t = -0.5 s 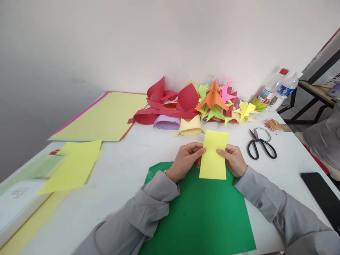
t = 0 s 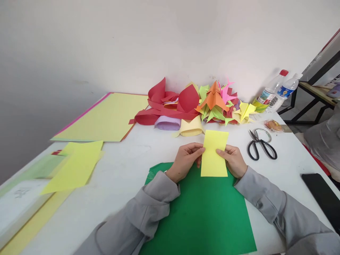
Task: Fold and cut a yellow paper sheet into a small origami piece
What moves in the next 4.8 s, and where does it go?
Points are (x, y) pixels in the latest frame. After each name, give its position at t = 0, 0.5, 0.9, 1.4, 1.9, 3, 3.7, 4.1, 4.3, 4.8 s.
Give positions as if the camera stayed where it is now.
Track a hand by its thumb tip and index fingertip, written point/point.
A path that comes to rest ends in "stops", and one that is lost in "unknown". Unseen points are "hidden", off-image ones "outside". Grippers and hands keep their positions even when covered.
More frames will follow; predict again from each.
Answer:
small folded yellow paper: (215, 154) (213, 150) (216, 149) (214, 142) (212, 156) (212, 173) stops
left hand: (207, 149)/(206, 150) (205, 147)/(204, 148) (208, 154)/(210, 148) (209, 150)/(207, 154) (210, 151)/(209, 154) (214, 159)/(213, 165) stops
right hand: (217, 151)/(213, 148) (221, 147)/(217, 147) (220, 149)/(217, 146) (219, 155)/(223, 134) (214, 155)/(216, 153) (212, 158)/(213, 158) stops

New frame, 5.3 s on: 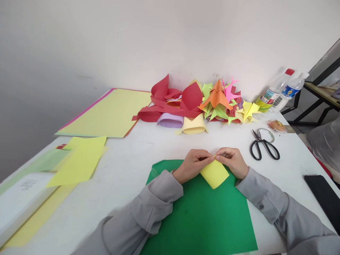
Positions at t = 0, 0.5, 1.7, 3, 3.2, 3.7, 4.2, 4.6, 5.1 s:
small folded yellow paper: (215, 173) (215, 171) (213, 162) (216, 160) (214, 158) (214, 157) (216, 155) (218, 154) (218, 152)
left hand: (217, 158)/(214, 165) (216, 157)/(215, 164) (215, 154)/(212, 156) (215, 152)/(212, 152) (213, 150)/(209, 159) (213, 149)/(204, 159) (214, 151)/(205, 162) (216, 154)/(208, 163) (215, 153)/(205, 164)
right hand: (215, 158)/(216, 158) (216, 157)/(217, 156) (219, 150)/(222, 152) (223, 146)/(225, 149) (222, 147)/(224, 149) (222, 145)/(225, 148) (225, 144)/(226, 147) stops

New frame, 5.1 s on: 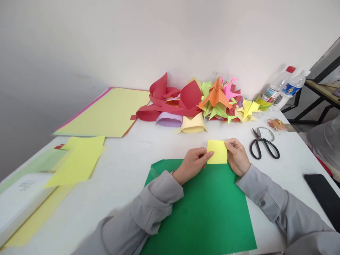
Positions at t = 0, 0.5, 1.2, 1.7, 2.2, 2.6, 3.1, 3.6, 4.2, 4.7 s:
small folded yellow paper: (217, 152) (218, 150) (213, 157) (213, 157) (213, 157) (213, 159) (212, 160) (213, 166) (217, 162) (217, 159)
left hand: (214, 153)/(204, 163) (212, 152)/(201, 160) (216, 155)/(214, 159) (215, 156)/(217, 156) (217, 156)/(216, 159) (214, 151)/(212, 158) (213, 151)/(213, 156) (214, 154)/(213, 159) (212, 150)/(207, 155) (212, 148)/(206, 153)
right hand: (226, 142)/(228, 145) (227, 141)/(229, 145) (226, 143)/(224, 148) (221, 148)/(216, 148) (220, 148)/(216, 148) (219, 149)/(215, 150) (219, 150)/(215, 151) (215, 154)/(210, 156) (220, 148)/(218, 153) (221, 147)/(220, 150)

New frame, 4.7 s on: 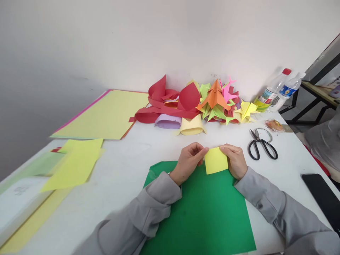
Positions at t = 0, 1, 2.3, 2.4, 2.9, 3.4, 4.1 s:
small folded yellow paper: (216, 160) (216, 160) (211, 172) (211, 175) (211, 174) (213, 171) (215, 168)
left hand: (210, 149)/(204, 154) (209, 150)/(202, 162) (214, 157)/(206, 166) (215, 159)/(204, 167) (213, 157)/(209, 165) (210, 156)/(208, 163) (209, 155)/(207, 163)
right hand: (220, 148)/(218, 152) (220, 148)/(216, 150) (216, 154)/(214, 161) (213, 158)/(215, 162) (212, 157)/(215, 159) (215, 153)/(217, 156) (218, 151)/(221, 153)

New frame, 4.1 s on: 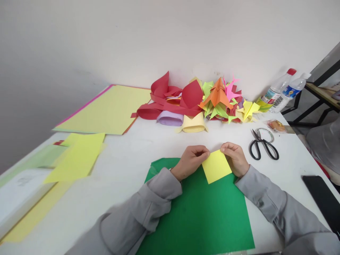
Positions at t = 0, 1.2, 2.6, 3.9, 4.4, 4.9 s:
small folded yellow paper: (216, 166) (218, 162) (218, 162) (211, 148) (207, 159) (207, 153)
left hand: (211, 154)/(208, 161) (205, 149)/(205, 158) (209, 152)/(205, 158) (208, 145)/(206, 149) (208, 147)/(207, 151) (207, 143)/(207, 144)
right hand: (220, 149)/(222, 151) (223, 147)/(225, 149) (222, 146)/(224, 148) (223, 146)/(221, 152) (218, 150)/(219, 159) (219, 148)/(219, 153)

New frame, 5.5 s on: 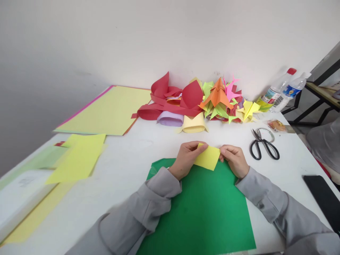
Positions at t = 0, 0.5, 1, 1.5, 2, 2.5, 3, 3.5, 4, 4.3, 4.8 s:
small folded yellow paper: (207, 157) (206, 159) (209, 154) (211, 173) (214, 171) (220, 162) (222, 159) (221, 151) (218, 145) (219, 143) (215, 140)
left hand: (209, 146)/(208, 149) (208, 145)/(210, 150) (206, 142)/(209, 149) (217, 160)/(211, 167) (213, 157)/(212, 162) (207, 150)/(205, 154) (213, 157)/(209, 162) (215, 160)/(210, 165) (213, 151)/(207, 157) stops
right hand: (220, 150)/(219, 156) (216, 153)/(215, 157) (219, 149)/(219, 154) (215, 157)/(218, 161) (218, 156)/(221, 159) (225, 147)/(227, 151) (226, 142)/(226, 147) (228, 139)/(227, 144) (225, 143)/(225, 146) (226, 142)/(225, 146) (224, 144)/(223, 147)

